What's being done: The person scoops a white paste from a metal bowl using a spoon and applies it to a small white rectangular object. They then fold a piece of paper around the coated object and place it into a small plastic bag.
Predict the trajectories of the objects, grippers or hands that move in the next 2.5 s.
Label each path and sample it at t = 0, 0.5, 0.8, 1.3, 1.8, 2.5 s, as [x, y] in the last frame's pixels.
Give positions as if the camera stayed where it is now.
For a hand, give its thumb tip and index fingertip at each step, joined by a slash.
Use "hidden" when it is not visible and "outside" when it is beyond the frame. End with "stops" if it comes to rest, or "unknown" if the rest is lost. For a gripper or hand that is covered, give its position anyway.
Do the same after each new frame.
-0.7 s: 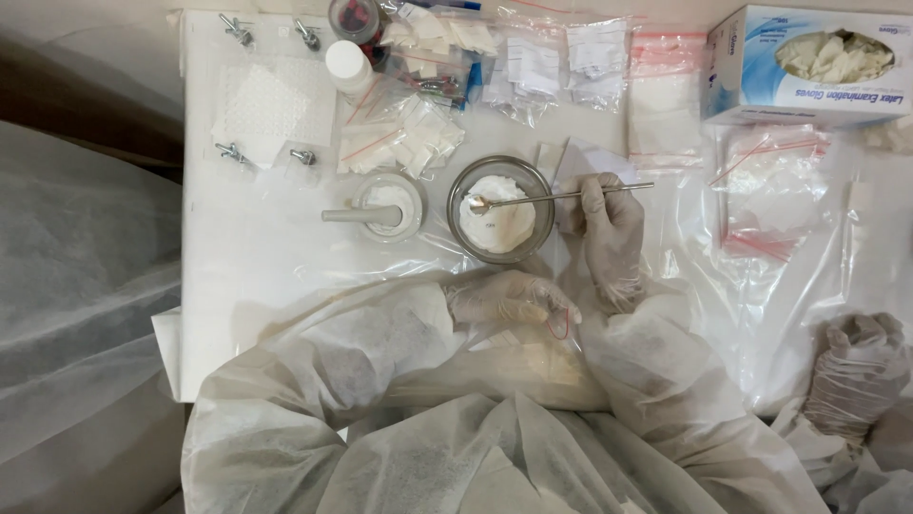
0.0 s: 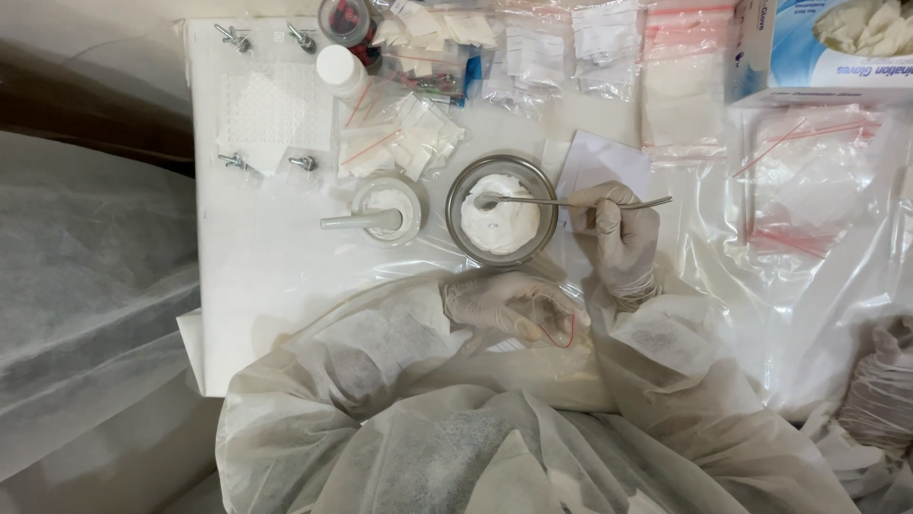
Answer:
long metal spoon: [573, 203] [585, 202] [607, 201] [618, 196] [570, 198] [574, 199]
small clear zip bag with red seal: [551, 327] [549, 324] [549, 311] [561, 325] [575, 340] [576, 324]
left hand: [547, 348]/[580, 322] [545, 339]/[579, 313] [522, 304]/[576, 294] [532, 329]/[591, 313] [557, 332]/[609, 324] [566, 312]/[601, 312]
right hand: [600, 196]/[572, 200] [632, 179]/[594, 196] [664, 175]/[620, 192] [670, 178]/[634, 188] [592, 191]/[588, 205] [595, 336]/[586, 324]

